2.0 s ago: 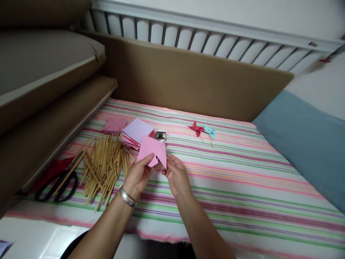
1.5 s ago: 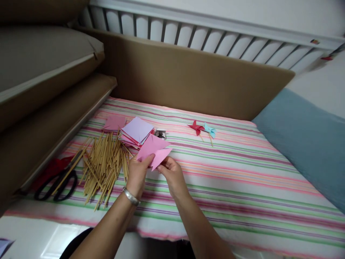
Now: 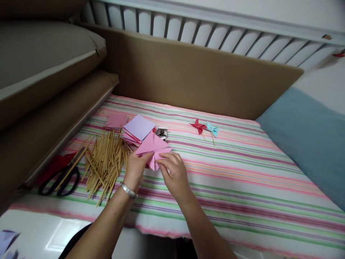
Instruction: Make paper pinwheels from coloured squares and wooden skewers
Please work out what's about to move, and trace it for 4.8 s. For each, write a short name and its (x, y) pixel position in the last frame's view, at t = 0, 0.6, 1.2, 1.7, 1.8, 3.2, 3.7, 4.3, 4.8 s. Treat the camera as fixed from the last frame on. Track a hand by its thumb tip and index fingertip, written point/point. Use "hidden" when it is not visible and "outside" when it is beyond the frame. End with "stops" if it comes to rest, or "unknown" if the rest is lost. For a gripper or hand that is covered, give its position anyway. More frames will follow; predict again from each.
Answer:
pink paper square folded into a pinwheel: (154, 150) (158, 145) (159, 151) (158, 153) (160, 153) (165, 161) (168, 159) (150, 150) (158, 154)
left hand: (156, 153)/(152, 150) (159, 150)/(155, 145) (157, 149)/(156, 145) (159, 151)/(157, 150) (161, 153)/(160, 152) (166, 161)/(162, 153) (169, 161)/(167, 157) (152, 151)/(150, 149) (162, 158)/(160, 156)
right hand: (162, 163)/(154, 162) (167, 155)/(166, 156) (165, 164)/(159, 163) (162, 162)/(159, 162) (163, 161)/(161, 161) (169, 157)/(171, 146) (169, 158)/(171, 149) (170, 164)/(162, 157) (164, 162)/(162, 162)

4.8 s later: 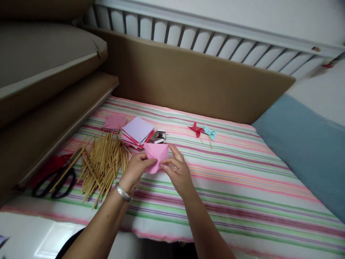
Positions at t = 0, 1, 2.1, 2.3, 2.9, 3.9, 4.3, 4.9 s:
pink paper square folded into a pinwheel: (156, 156) (166, 167) (168, 165) (160, 157) (156, 159) (161, 164) (161, 165) (168, 171)
left hand: (160, 160)/(159, 159) (165, 172)/(161, 176) (168, 162)/(166, 163) (160, 156)/(157, 157) (158, 158)/(155, 159) (165, 164)/(162, 165) (166, 165)/(164, 164) (169, 176)/(173, 174)
right hand: (162, 164)/(160, 165) (171, 169)/(174, 145) (169, 161)/(171, 148) (174, 158)/(176, 146) (167, 165)/(163, 165) (165, 164)/(163, 164) (166, 164)/(167, 152) (172, 176)/(163, 162)

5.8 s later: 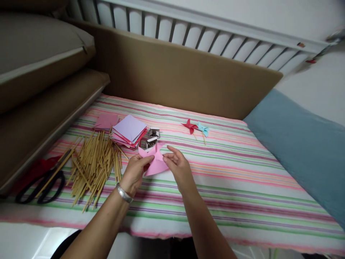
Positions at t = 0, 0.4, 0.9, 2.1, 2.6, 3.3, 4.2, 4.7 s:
pink paper square folded into a pinwheel: (155, 159) (142, 154) (146, 159) (151, 163) (145, 164) (106, 150) (122, 152) (131, 153)
left hand: (157, 156)/(154, 157) (143, 150)/(141, 152) (150, 159)/(149, 158) (157, 166)/(158, 159) (151, 167)/(152, 162) (109, 152)/(106, 152) (123, 153)/(120, 156) (133, 154)/(129, 156)
right hand: (164, 158)/(167, 148) (158, 167)/(150, 160) (155, 166)/(151, 166) (158, 165)/(157, 165) (153, 165)/(153, 161) (152, 155)/(150, 158) (152, 154)/(151, 155) (175, 172)/(170, 170)

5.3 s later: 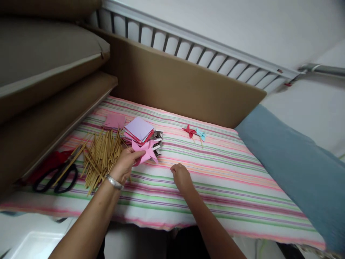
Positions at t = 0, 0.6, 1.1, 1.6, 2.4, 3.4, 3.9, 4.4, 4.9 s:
pink paper square folded into a pinwheel: (146, 150) (155, 153) (158, 154) (157, 156) (157, 157) (160, 158) (147, 148) (107, 133) (146, 150)
small metal thumbtack: (166, 164) (158, 155) (160, 156) (160, 157) (161, 157) hidden hidden hidden hidden
wooden skewer: hidden hidden hidden hidden hidden hidden hidden (130, 151) (166, 158)
left hand: (148, 151)/(142, 154) (160, 152)/(156, 156) (162, 153)/(161, 153) (162, 156)/(160, 155) (162, 156)/(161, 155) (165, 158)/(163, 158) (150, 147)/(148, 145) (110, 135)/(108, 131) (149, 149)/(147, 149)
right hand: (175, 170)/(170, 171) (161, 158)/(158, 158) (162, 157)/(160, 156) (161, 158)/(160, 157) (162, 157)/(162, 158) (163, 158)/(165, 159) (164, 155)/(163, 151) (135, 156)/(136, 157) (168, 158)/(169, 159)

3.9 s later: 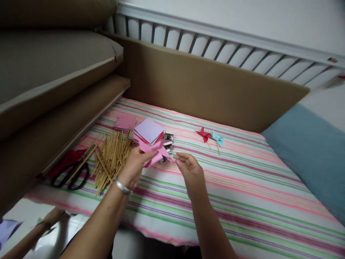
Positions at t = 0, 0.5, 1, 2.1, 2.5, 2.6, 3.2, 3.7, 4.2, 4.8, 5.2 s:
pink paper square folded into a pinwheel: (155, 152) (114, 135) (154, 155) (182, 170) (180, 167) (179, 166) (180, 166) (181, 167) (180, 166) (182, 174) (183, 177)
wooden skewer: hidden (139, 153) (176, 163) (182, 164) (178, 160) (177, 160) (177, 161) (178, 160) (177, 160) (199, 160) (199, 159)
left hand: (159, 151)/(157, 149) (117, 137)/(115, 133) (157, 154)/(155, 154) (181, 168)/(182, 169) (178, 164)/(178, 164) (177, 164)/(178, 163) (178, 163)/(180, 163) (177, 163)/(181, 163) (176, 163)/(180, 163) (179, 170)/(178, 172) (181, 173)/(180, 176)
right hand: (174, 161)/(174, 156) (144, 158)/(145, 159) (178, 165)/(179, 165) (186, 159)/(183, 155) (180, 161)/(178, 159) (180, 162)/(178, 160) (179, 167)/(178, 159) (180, 162)/(179, 160) (180, 164)/(179, 161) (207, 154)/(211, 150) (208, 153)/(214, 149)

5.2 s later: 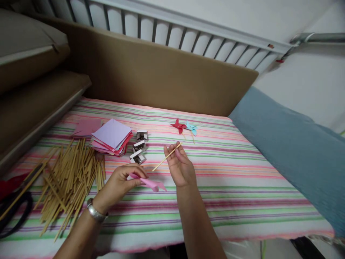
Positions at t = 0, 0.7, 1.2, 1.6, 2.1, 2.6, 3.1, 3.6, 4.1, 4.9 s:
pink paper square folded into a pinwheel: (148, 183) (147, 174) (147, 172) (146, 176) (143, 175) (138, 172) stops
wooden skewer: (167, 158) (163, 157) (160, 162) (152, 163) (140, 165) (136, 164) stops
left hand: (146, 179)/(146, 182) (146, 172)/(148, 173) (142, 171)/(145, 172) (139, 172)/(145, 173) (139, 171)/(141, 172) (134, 169)/(136, 168) stops
right hand: (175, 149)/(180, 144) (171, 151)/(175, 148) (165, 154)/(172, 140) (151, 171)/(145, 174) (143, 168)/(141, 167) (140, 171)/(140, 167) stops

